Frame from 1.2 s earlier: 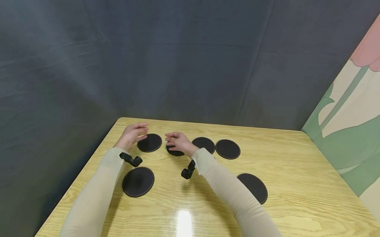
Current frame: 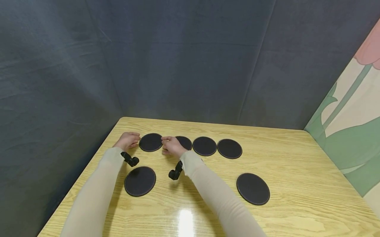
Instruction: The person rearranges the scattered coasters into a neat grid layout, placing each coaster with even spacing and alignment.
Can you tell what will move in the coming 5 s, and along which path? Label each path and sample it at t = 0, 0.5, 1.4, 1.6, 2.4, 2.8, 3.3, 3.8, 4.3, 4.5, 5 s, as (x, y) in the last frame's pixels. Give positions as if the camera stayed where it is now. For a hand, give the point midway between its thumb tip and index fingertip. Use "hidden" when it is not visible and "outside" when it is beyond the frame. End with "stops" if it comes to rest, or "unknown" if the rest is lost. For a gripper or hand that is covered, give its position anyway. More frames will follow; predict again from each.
round black coaster: (151, 142) (151, 142) (150, 143) (151, 142) (159, 139) (164, 139) (170, 141) (173, 147) (176, 155) (175, 158) (174, 163)
left hand: (144, 136) (146, 137) (143, 138) (143, 137) (151, 136) (156, 137) (161, 140) (164, 144) (166, 151) (167, 154) (166, 158)
right hand: (166, 139) (165, 139) (165, 138) (166, 139) (175, 138) (181, 138) (187, 138) (191, 146) (193, 154) (193, 157) (192, 161)

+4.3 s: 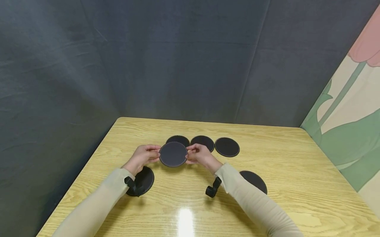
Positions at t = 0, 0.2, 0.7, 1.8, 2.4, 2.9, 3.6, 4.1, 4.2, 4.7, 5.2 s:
round black coaster: (173, 154) (173, 157) (172, 162) (173, 164) (172, 165) stops
left hand: (164, 151) (164, 153) (164, 158) (165, 160) (165, 162) stops
right hand: (190, 153) (190, 156) (190, 160) (191, 163) stops

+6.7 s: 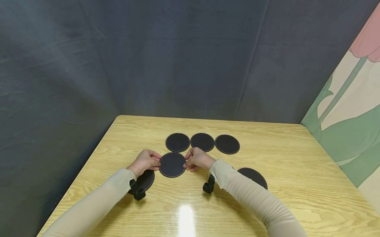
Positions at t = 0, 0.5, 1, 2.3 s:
left hand: (165, 162) (165, 161) (166, 161) (196, 150)
right hand: (189, 163) (189, 163) (190, 159) (220, 152)

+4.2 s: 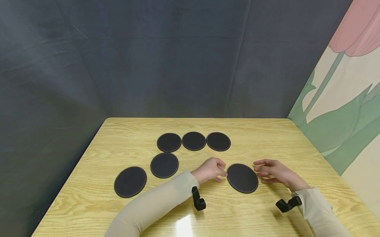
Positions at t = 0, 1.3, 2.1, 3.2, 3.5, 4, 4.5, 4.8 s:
round black coaster: (242, 178) (242, 179) (240, 174) (216, 165) (209, 163) (200, 161) (197, 162) (196, 162)
left hand: (231, 171) (234, 174) (231, 171) (208, 161) (200, 159) (192, 158) (188, 158) (188, 159)
right hand: (259, 166) (256, 168) (253, 165) (229, 157) (222, 156) (213, 154) (210, 154) (209, 155)

